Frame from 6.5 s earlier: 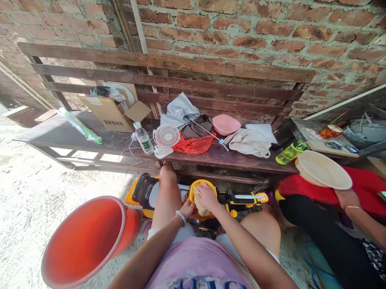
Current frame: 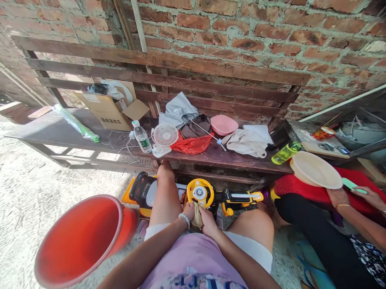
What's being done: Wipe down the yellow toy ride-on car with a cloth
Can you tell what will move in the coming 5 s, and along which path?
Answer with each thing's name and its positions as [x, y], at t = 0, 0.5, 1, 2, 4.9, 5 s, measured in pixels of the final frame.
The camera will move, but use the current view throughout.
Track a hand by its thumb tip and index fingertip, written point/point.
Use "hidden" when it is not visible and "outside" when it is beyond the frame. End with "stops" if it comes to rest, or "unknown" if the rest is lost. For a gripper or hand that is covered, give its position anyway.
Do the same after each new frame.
pale yellow cloth: [197, 216] [212, 204] [204, 220] [250, 191] [250, 192] [250, 198]
left hand: [192, 201]/[195, 204] [192, 199]/[192, 203] [193, 196]/[192, 200] [190, 195]/[190, 199] stops
right hand: [196, 204]/[196, 208] [213, 196]/[215, 195] [201, 212]/[201, 213] [251, 190]/[251, 188] [248, 195]/[245, 186] [249, 199]/[245, 192]

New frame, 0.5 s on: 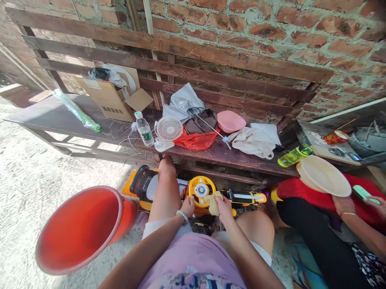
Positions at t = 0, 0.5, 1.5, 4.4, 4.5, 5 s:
pale yellow cloth: [213, 204] [204, 220] [253, 193] [253, 195] [253, 201] [255, 202]
right hand: [215, 196]/[216, 194] [202, 211]/[202, 212] [255, 192]/[254, 190] [251, 197]/[248, 188] [251, 202]/[248, 193] [246, 205]/[240, 199]

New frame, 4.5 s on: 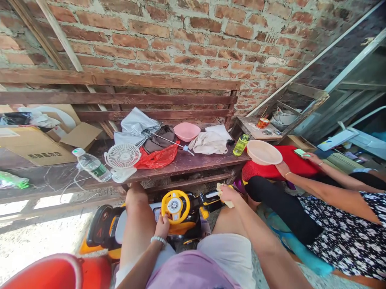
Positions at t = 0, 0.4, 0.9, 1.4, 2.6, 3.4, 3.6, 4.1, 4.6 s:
pale yellow cloth: [224, 195] [226, 196] [228, 197] [215, 201] [234, 183] [226, 197] [223, 200] [220, 207] [217, 206]
right hand: [223, 197]/[219, 190] [220, 202]/[215, 198] [225, 199]/[223, 195] [209, 201]/[207, 199] [232, 184]/[232, 182] [222, 197]/[227, 192] [216, 204]/[221, 194] [219, 203]/[219, 188] [217, 201]/[220, 187]

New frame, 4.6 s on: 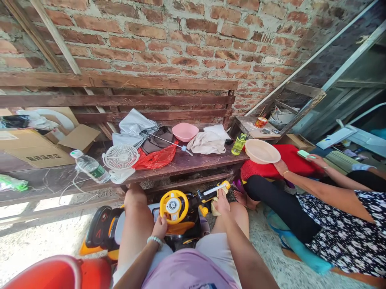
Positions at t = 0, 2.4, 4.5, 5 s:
pale yellow cloth: [215, 206] [212, 206] [190, 212] [180, 216]
left hand: [164, 215]/[166, 217] [165, 214]/[167, 216] [188, 217]/[186, 202] [176, 207]/[176, 201]
right hand: [215, 200]/[218, 187] [212, 198]/[210, 192] [186, 209]/[186, 201] [182, 215]/[182, 203]

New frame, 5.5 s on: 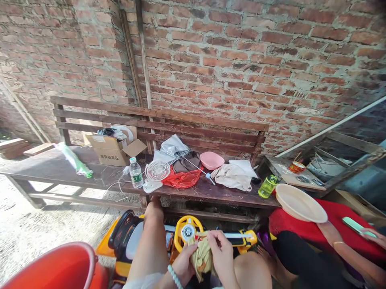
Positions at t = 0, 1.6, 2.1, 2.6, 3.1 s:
pale yellow cloth: [202, 255] [195, 244] [206, 236] [186, 226] [178, 221]
right hand: [210, 231]/[208, 238] [203, 237]/[203, 229] [203, 232]/[205, 226] [186, 240]/[181, 227] [179, 233]/[173, 222]

